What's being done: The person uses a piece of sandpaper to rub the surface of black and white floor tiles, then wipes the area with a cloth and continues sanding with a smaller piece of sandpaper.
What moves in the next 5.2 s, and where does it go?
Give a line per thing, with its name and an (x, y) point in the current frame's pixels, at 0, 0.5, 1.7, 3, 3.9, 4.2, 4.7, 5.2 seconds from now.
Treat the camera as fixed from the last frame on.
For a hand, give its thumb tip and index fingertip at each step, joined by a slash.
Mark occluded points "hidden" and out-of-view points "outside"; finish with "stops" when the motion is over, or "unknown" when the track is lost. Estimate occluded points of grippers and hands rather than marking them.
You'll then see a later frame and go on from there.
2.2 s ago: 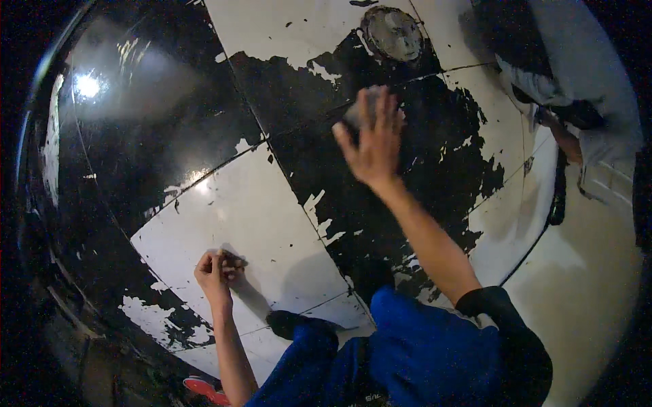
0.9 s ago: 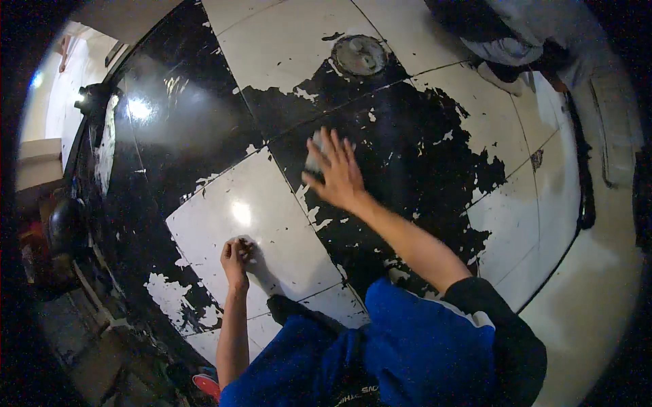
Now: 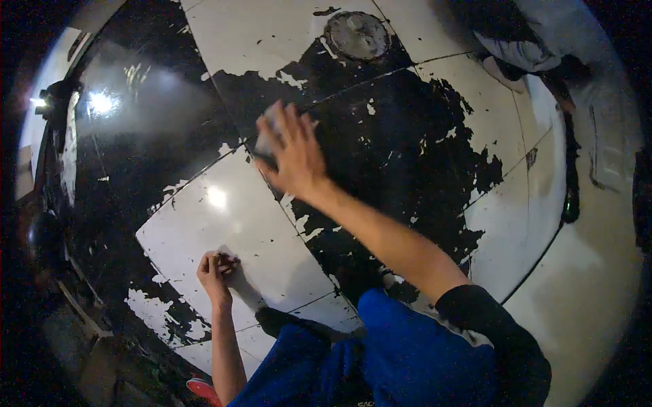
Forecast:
sandpaper piece with red face and gray printed back: (274, 132) (421, 105) (479, 175) (319, 232) (403, 233) (370, 240) (342, 238) (339, 174)
left hand: (213, 252)/(220, 255) (210, 256)/(217, 262) (214, 247)/(221, 250) (310, 257)/(298, 236) (366, 230)/(361, 220) (365, 231)/(367, 228) (334, 235)/(335, 215) (349, 195)/(352, 161)
right hand: (258, 162)/(262, 118) (396, 114)/(421, 87) (462, 169)/(487, 160) (324, 218)/(316, 214) (407, 232)/(399, 215) (376, 256)/(369, 229) (352, 248)/(337, 227) (348, 197)/(346, 169)

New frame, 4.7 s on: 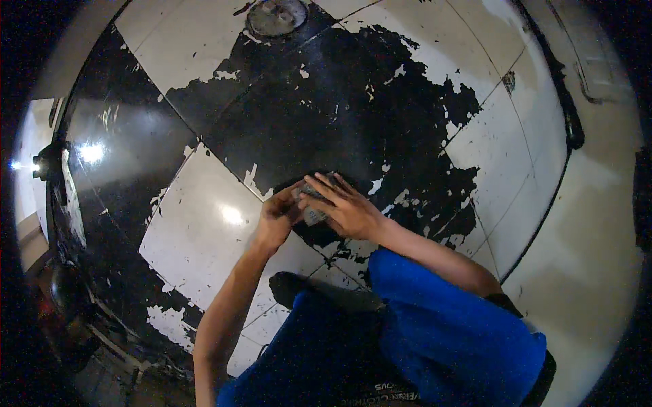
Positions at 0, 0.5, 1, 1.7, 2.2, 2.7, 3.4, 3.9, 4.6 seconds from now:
sandpaper piece with red face and gray printed back: (314, 206) (289, 130) (286, 58) (346, 129) (346, 127) (347, 125) (289, 98) (270, 94) (272, 79)
left hand: (304, 204)/(303, 185) (305, 160)/(297, 127) (309, 92)/(301, 61) (345, 144)/(321, 117) (376, 176)/(380, 144) (336, 136)/(328, 104) (313, 129)/(299, 98) (280, 114)/(262, 86) (277, 89)/(253, 71)
right hand: (328, 214)/(304, 196) (311, 165)/(301, 138) (314, 97)/(307, 68) (359, 173)/(351, 141) (333, 159)/(326, 133) (383, 130)/(381, 110) (377, 125)/(373, 106) (385, 134)/(384, 116) (383, 138)/(380, 121)

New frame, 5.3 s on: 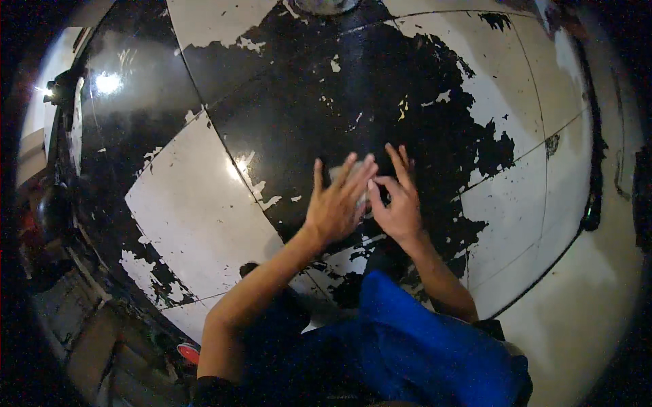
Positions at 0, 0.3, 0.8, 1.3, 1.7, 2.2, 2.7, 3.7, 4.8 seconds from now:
sandpaper piece with red face and gray printed back: (350, 183) (261, 82) (293, 144) (261, 144) (261, 144) (261, 144) (261, 144) (342, 126) (331, 136)
left hand: (360, 194)/(365, 159) (273, 85)/(253, 55) (311, 157)/(292, 117) (254, 192)/(224, 152) (138, 273)/(111, 244) (185, 193)/(152, 142) (305, 206)/(286, 137) (149, 253)/(145, 226) (192, 262)/(188, 236)
right hand: (371, 185)/(371, 168) (368, 188)/(366, 166) (350, 205)/(365, 161) (322, 205)/(326, 151) (200, 146)/(216, 94) (302, 54)/(225, 61) (340, 50)/(263, 43) (292, 146)/(307, 87) (268, 139)/(293, 88)

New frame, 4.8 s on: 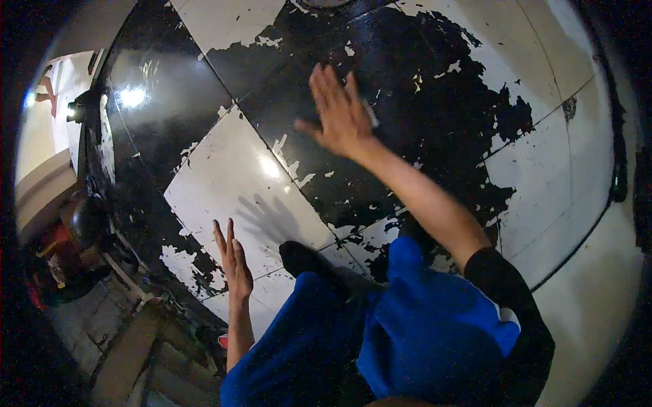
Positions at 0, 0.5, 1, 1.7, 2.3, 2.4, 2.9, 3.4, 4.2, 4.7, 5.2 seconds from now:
sandpaper piece with red face and gray printed back: (357, 114) (436, 55) (417, 83) (390, 123) (390, 136) (390, 138) (390, 148) (406, 83) (439, 87) (432, 89) (430, 92)
left hand: (234, 243)/(229, 220) (199, 243)/(207, 225) (252, 253)/(273, 240) (228, 240)/(246, 225) (225, 247)/(241, 230) (221, 254)/(237, 236) (222, 250)/(235, 232) (234, 246)/(249, 230) (242, 231)/(255, 217) stops
right hand: (299, 123)/(317, 76) (397, 59)/(425, 27) (338, 179)/(343, 134) (359, 153)/(370, 105) (325, 220)/(320, 175) (393, 173)/(404, 127) (337, 180)/(337, 129) (348, 91)/(365, 48) (420, 92)/(421, 87) (424, 95)/(421, 88) (426, 94)/(422, 88)

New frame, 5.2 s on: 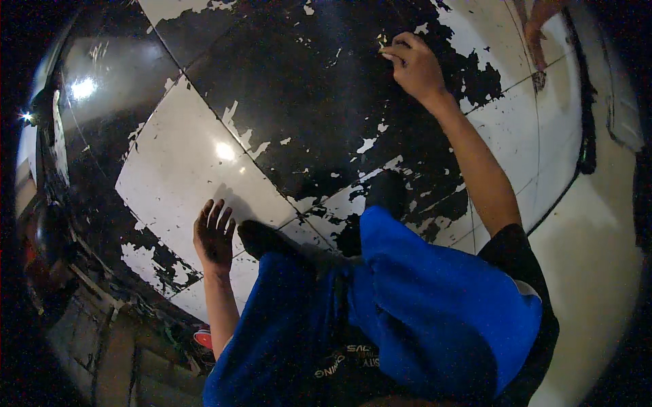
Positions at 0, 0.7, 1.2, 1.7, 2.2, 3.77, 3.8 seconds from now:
left hand: (198, 215)/(210, 199) (196, 221)/(208, 205) (200, 220)/(212, 204) (205, 219)/(221, 206) (207, 218)/(223, 204) (199, 217)/(213, 202) (200, 218)/(214, 203)
right hand: (388, 55)/(384, 49) (393, 47)/(385, 41) (392, 40)/(386, 37) (395, 40)/(391, 34) stops

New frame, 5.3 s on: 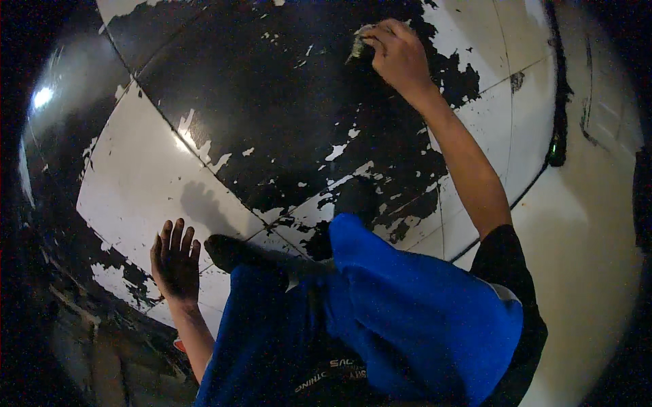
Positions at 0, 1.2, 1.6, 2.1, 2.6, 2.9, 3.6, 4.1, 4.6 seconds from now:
left hand: (154, 239)/(169, 218) (153, 247)/(166, 227) (143, 260)/(154, 239) (136, 270)/(140, 248) (135, 276)/(137, 254) (140, 276)/(143, 255) (140, 274)/(145, 250) (146, 262)/(154, 238) (146, 266)/(154, 243)
right hand: (374, 44)/(367, 39) (371, 42)/(363, 37) (365, 36)/(363, 32) (371, 31)/(369, 30) (366, 34)/(365, 31) (366, 42)/(358, 38) (363, 45)/(356, 39) (359, 29)/(357, 25) (355, 43)/(353, 38)

